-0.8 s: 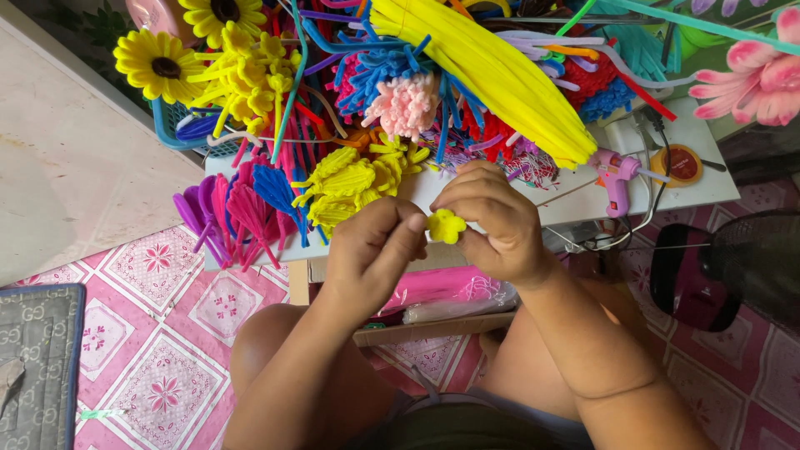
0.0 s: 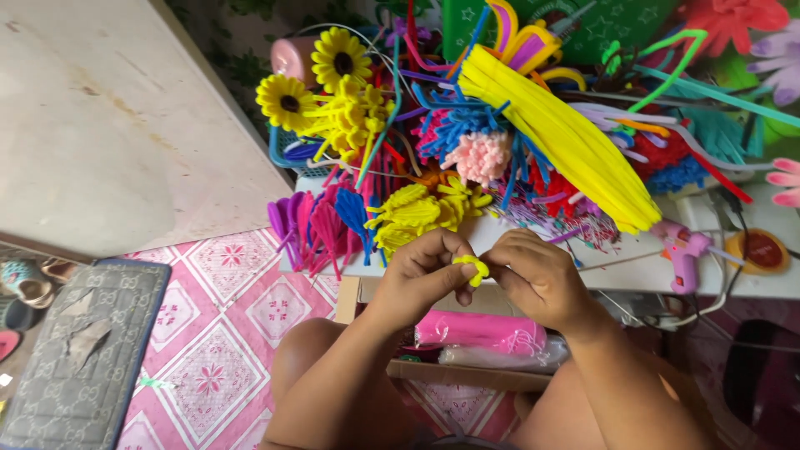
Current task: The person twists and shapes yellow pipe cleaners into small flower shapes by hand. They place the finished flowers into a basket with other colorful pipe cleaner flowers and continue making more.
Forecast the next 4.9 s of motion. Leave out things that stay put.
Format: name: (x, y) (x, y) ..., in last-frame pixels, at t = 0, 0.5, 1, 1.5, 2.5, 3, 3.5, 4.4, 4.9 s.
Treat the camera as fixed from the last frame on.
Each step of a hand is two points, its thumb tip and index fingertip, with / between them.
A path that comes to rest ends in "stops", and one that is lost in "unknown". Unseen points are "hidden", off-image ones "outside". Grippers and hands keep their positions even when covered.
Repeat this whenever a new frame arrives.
small yellow pipe cleaner flower: (472, 267) (307, 125) hidden hidden hidden hidden hidden hidden hidden
single yellow pipe cleaner: hidden hidden hidden hidden hidden (655, 206) (747, 245) (547, 252) (531, 248)
left hand: (473, 270)/(471, 267) (306, 132)/(297, 124) (315, 80)/(320, 86) (309, 125)/(318, 109) (584, 217)/(589, 210) (566, 182)/(582, 152) (533, 241)/(559, 224) (513, 275)/(517, 267) (531, 271)/(530, 269)
right hand: (490, 263)/(482, 271) (547, 251)/(534, 251) (645, 231)/(632, 235) (686, 210)/(671, 206) (614, 206)/(624, 197) (692, 227)/(696, 219) unknown

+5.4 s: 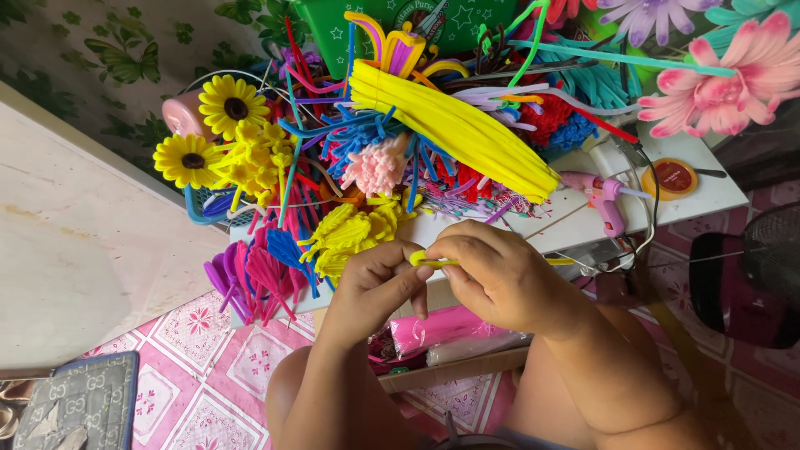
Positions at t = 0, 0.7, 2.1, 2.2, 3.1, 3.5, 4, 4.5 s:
single yellow pipe cleaner: (431, 262) (425, 270) (434, 312) (518, 259) (433, 307) (440, 287) (431, 275) (426, 272)
left hand: (426, 267)/(431, 272) (413, 262)/(426, 283) (433, 320)/(437, 336) (434, 319)/(430, 317) (413, 303)/(416, 305) (433, 283)/(428, 281) (418, 270)/(418, 275) (424, 276)/(423, 278)
right hand: (446, 261)/(430, 253) (441, 262)/(436, 269) (448, 305)/(457, 317) (447, 302)/(461, 313) (456, 312)/(443, 318) (452, 288)/(451, 300) (443, 268)/(437, 272) (435, 266)/(439, 259)

